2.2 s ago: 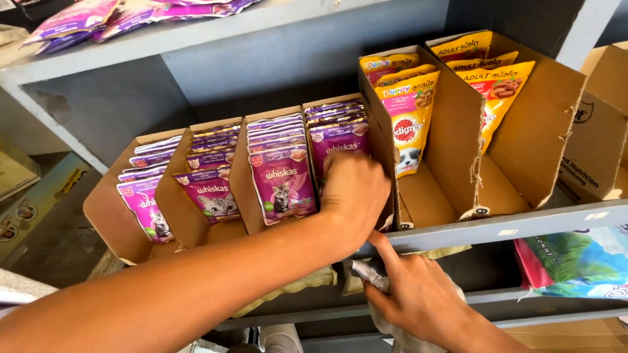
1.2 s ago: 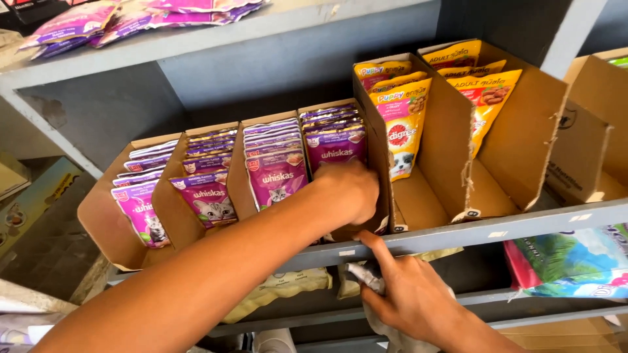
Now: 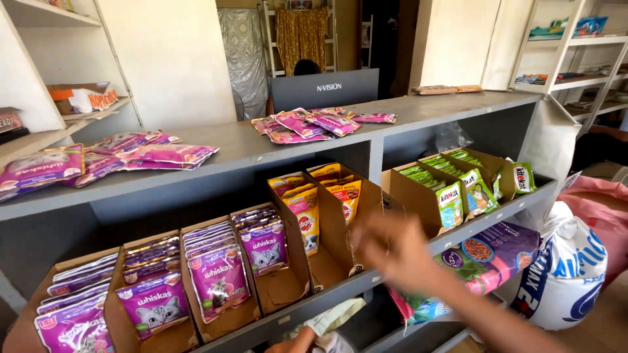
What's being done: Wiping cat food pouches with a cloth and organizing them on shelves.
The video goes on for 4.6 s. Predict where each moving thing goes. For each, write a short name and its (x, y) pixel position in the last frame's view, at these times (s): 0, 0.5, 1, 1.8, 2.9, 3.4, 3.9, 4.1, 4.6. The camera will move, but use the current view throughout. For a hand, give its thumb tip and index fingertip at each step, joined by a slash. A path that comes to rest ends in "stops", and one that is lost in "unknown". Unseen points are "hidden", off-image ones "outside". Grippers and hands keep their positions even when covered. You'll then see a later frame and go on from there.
grey striped cloth: hidden hidden outside outside (290, 316) (227, 317) (227, 341) (244, 350) outside
purple Whiskas pouch: (374, 118) (362, 112) (382, 95) (252, 308) (200, 333) hidden hidden hidden (222, 315)
right hand: (362, 245)/(356, 247) (364, 119)/(371, 105) (395, 85)/(398, 88) (290, 270)/(284, 271) (303, 282)/(297, 278) (261, 352)/(248, 299) outside outside/(222, 348) outside

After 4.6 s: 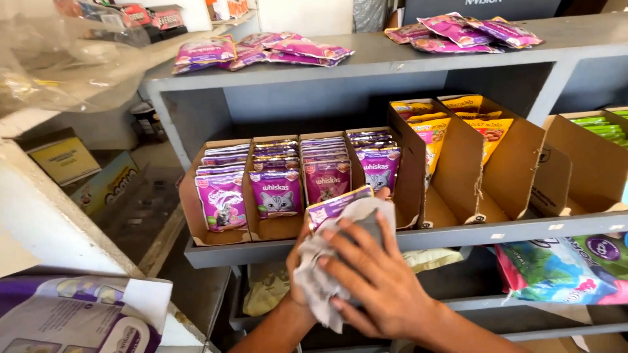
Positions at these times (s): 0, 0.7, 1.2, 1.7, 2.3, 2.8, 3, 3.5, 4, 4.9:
grey striped cloth: (337, 257) (345, 261) (342, 262) (351, 251) (348, 257) (340, 265) (343, 258) (339, 271) (347, 265) (343, 277)
purple Whiskas pouch: (341, 216) (342, 219) (354, 215) (332, 224) (334, 221) (336, 218) (321, 231) (339, 222) (336, 222) (332, 224)
left hand: (310, 223)/(343, 220) (340, 225)/(379, 202) (339, 216)/(381, 201) (323, 229)/(364, 213) (311, 225)/(353, 216) (311, 224)/(359, 212) (310, 227)/(378, 211) (333, 222)/(386, 206) (307, 214)/(374, 199) (308, 218)/(365, 199)
right hand: (332, 299)/(322, 260) (344, 291)/(337, 247) (336, 301)/(324, 259) (341, 282)/(338, 235) (342, 289)/(330, 243) (337, 301)/(323, 256) (341, 299)/(326, 264) (340, 307)/(321, 266) (336, 295)/(327, 246) (330, 304)/(318, 259)

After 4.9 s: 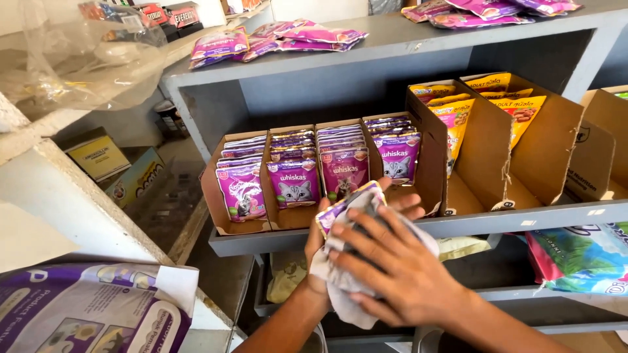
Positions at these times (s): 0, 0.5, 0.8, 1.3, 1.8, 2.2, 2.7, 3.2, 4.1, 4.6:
grey striped cloth: (361, 263) (368, 245) (362, 250) (355, 269) (374, 257) (350, 271) (366, 245) (360, 258) (369, 249) (361, 256)
purple Whiskas pouch: (349, 211) (342, 212) (334, 221) (354, 210) (341, 232) (378, 216) (336, 218) (359, 207) (337, 225) (336, 224)
left hand: (325, 206)/(384, 184) (321, 203)/(380, 188) (326, 206)/(380, 189) (337, 215)/(377, 178) (350, 220)/(395, 187) (354, 203)/(396, 188) (336, 236)/(385, 184) (328, 210)/(392, 186) (332, 207)/(390, 187) (336, 202)/(391, 187)
right hand: (349, 290)/(336, 246) (358, 268)/(356, 221) (352, 275)/(349, 222) (347, 302)/(336, 254) (363, 291)/(350, 248) (351, 310)/(332, 265) (355, 267)/(353, 222) (350, 290)/(337, 248) (369, 262)/(359, 221) (354, 280)/(339, 239)

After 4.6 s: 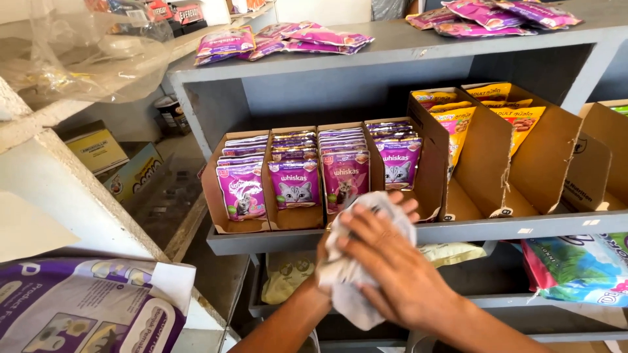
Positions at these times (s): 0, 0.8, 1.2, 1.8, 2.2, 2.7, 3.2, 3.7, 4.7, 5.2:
grey striped cloth: (361, 257) (364, 255) (350, 265) (360, 255) (358, 267) (370, 256) (358, 276) (371, 255) outside outside
purple Whiskas pouch: (336, 225) (333, 224) (368, 204) (332, 223) (340, 219) (341, 233) (366, 202) (362, 207) outside outside
left hand: (337, 203)/(392, 189) (344, 210)/(393, 197) (342, 206)/(393, 196) (338, 201)/(386, 208) (333, 199)/(386, 188) (345, 207)/(390, 199) (342, 201)/(387, 175) (350, 197)/(400, 173) outside outside
right hand: (354, 281)/(341, 239) (354, 294)/(337, 249) (348, 298)/(329, 255) (352, 285)/(340, 240) (353, 294)/(338, 250) (366, 272)/(357, 229) (357, 289)/(347, 241) (367, 278)/(357, 235) outside outside

